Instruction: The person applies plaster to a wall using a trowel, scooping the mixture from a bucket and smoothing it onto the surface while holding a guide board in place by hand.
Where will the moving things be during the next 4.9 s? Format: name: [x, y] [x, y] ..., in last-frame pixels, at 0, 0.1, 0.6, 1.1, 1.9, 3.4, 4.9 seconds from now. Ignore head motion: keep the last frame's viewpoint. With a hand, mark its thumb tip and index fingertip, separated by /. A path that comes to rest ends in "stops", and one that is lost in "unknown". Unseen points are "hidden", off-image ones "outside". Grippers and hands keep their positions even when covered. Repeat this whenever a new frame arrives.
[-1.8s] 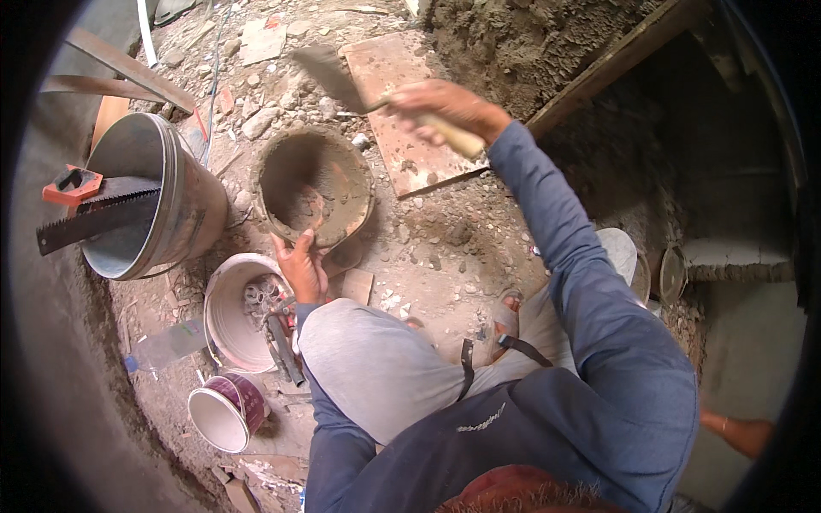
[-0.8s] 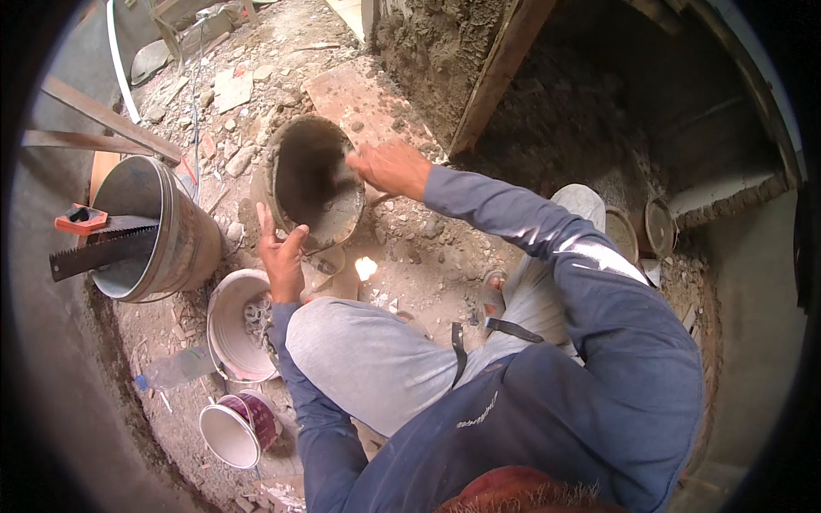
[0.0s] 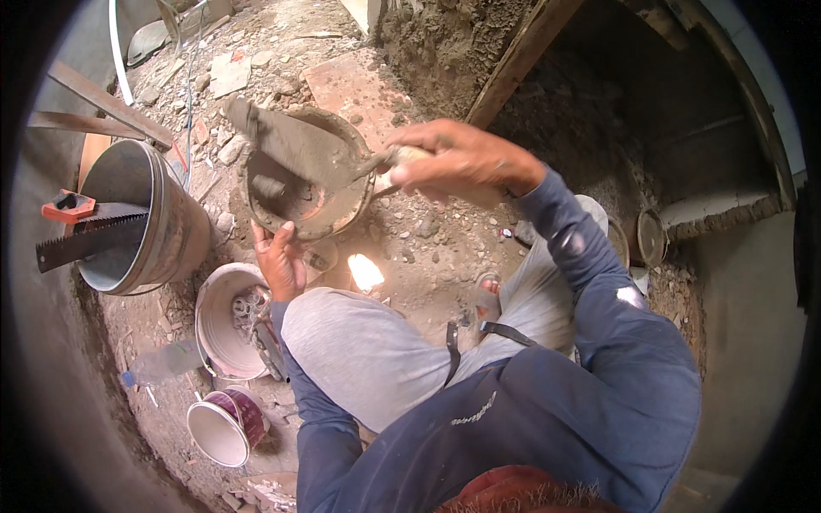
trowel with wooden handle: [349, 164] [396, 138] hidden hidden hidden [331, 146] [321, 190]
nearly empty mortar bucket: [308, 177] [297, 172] [112, 327] outside hidden outside hidden
left hand: [291, 227]/[266, 203] [278, 230]/[249, 205] [162, 394]/[149, 384] outside [302, 344]/[270, 332] [425, 416]/[357, 390] [435, 387]/[375, 383]
right hand: [402, 174]/[399, 177] [445, 129]/[435, 142] [594, 146]/[605, 146] [638, 282]/[634, 284] [656, 259]/[653, 271] [317, 148]/[331, 165] [314, 202]/[334, 202]

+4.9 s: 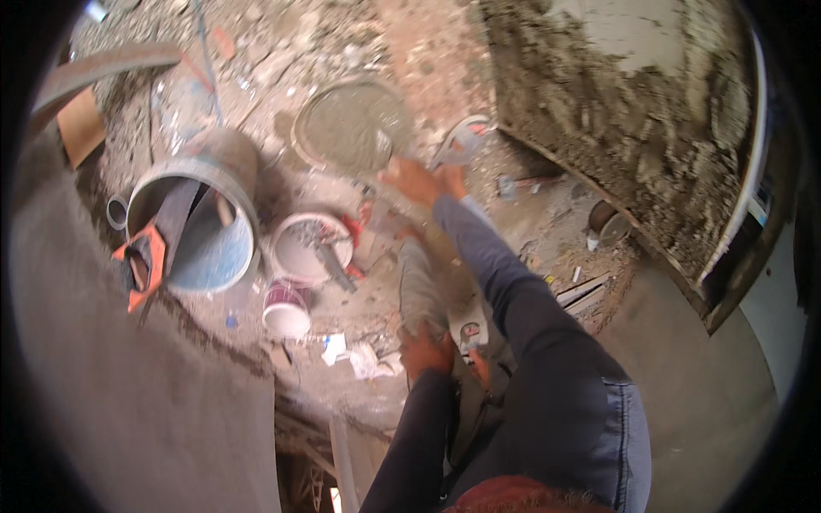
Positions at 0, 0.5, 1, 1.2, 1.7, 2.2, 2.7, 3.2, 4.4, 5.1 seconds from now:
trowel with wooden handle: [382, 154] [373, 106] outside [544, 8] [362, 125] [362, 143] [407, 68] [501, 22] [358, 113] [480, 59]
left hand: [448, 335]/[420, 323] [438, 329]/[410, 312] [434, 327]/[408, 312] [435, 326]/[409, 311] [438, 331]/[413, 315] [429, 336]/[404, 318] [429, 330]/[403, 315] [429, 320]/[404, 307] [436, 330]/[411, 313] [438, 333]/[414, 317]
right hand: [380, 177]/[391, 162] [388, 134]/[396, 112] outside [544, 28]/[538, 41] [382, 149]/[386, 138] [370, 163]/[377, 154] [416, 94]/[427, 87] outside/[485, 8] [379, 143]/[388, 127] [486, 93]/[489, 78]

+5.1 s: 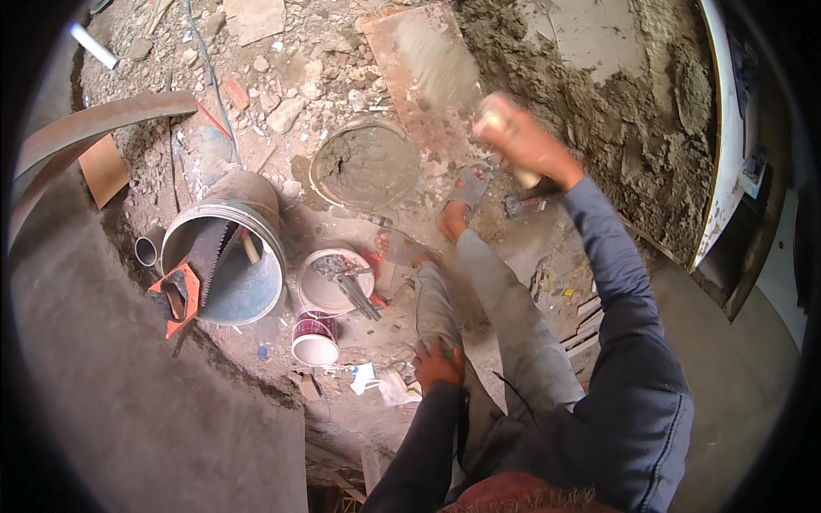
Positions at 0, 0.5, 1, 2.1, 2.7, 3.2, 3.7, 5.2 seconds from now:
trowel with wooden handle: [468, 96] [382, 190] [388, 168] [400, 181] [555, 86] [439, 158] [421, 177] [380, 182]
left hand: [460, 351]/[436, 338] [460, 352]/[436, 340] [455, 353]/[432, 340] [459, 351]/[435, 339] [448, 338]/[426, 326] [463, 348]/[441, 338] stops
right hand: [476, 126]/[479, 111] [392, 210]/[400, 192] [401, 176]/[396, 180] [408, 200]/[414, 182] [564, 95]/[557, 109] [458, 174]/[457, 156] [426, 197]/[432, 182] [392, 196]/[397, 180]

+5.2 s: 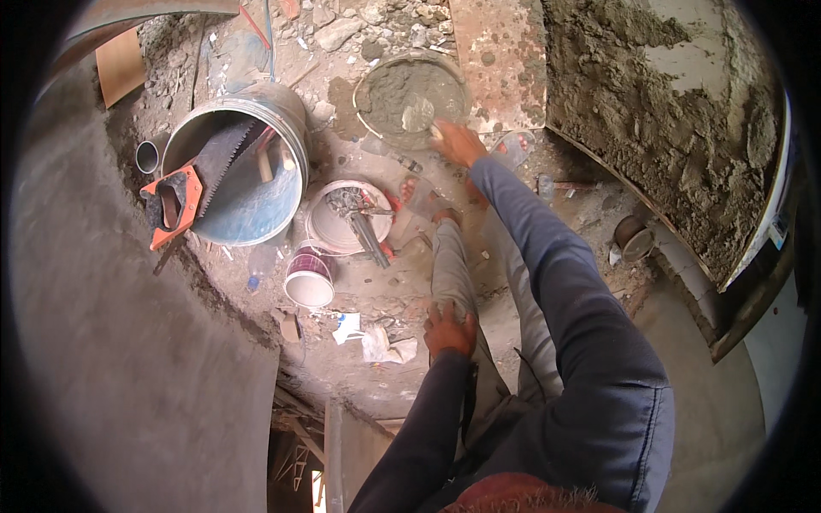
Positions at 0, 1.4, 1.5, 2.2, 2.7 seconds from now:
trowel with wooden handle: [423, 122] [630, 232] [597, 254] [554, 164] [480, 62]
left hand: [470, 317]/[448, 303] [350, 368]/[350, 355] [344, 361]/[343, 347] outside unknown
right hand: [434, 139]/[442, 125] [619, 252]/[618, 258] [595, 280]/[595, 282] unknown

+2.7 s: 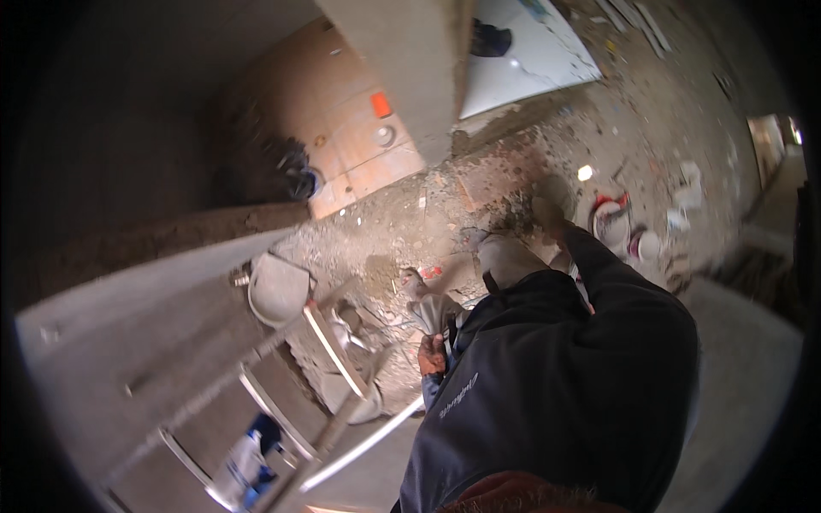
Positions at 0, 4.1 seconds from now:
trowel with wooden handle: [549, 199] [434, 164]
left hand: [439, 333]/[438, 338] [396, 53]/[357, 41]
right hand: [547, 231]/[549, 236] [427, 174]/[417, 165]

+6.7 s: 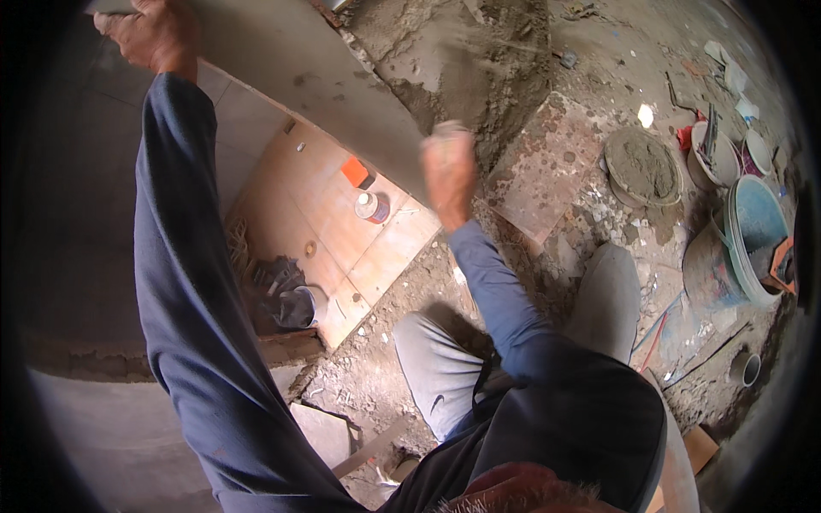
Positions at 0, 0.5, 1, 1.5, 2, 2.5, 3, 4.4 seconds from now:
trowel with wooden handle: [455, 109] [403, 126] [376, 74] [460, 128] [459, 120] [398, 65] [409, 76] [389, 81]
right hand: [437, 151]/[450, 143] [358, 131]/[365, 138] [386, 78]/[357, 81] [445, 169]/[458, 155] [473, 152]/[467, 145] [366, 99]/[374, 99] [392, 96]/[405, 91] [385, 105]/[394, 104]

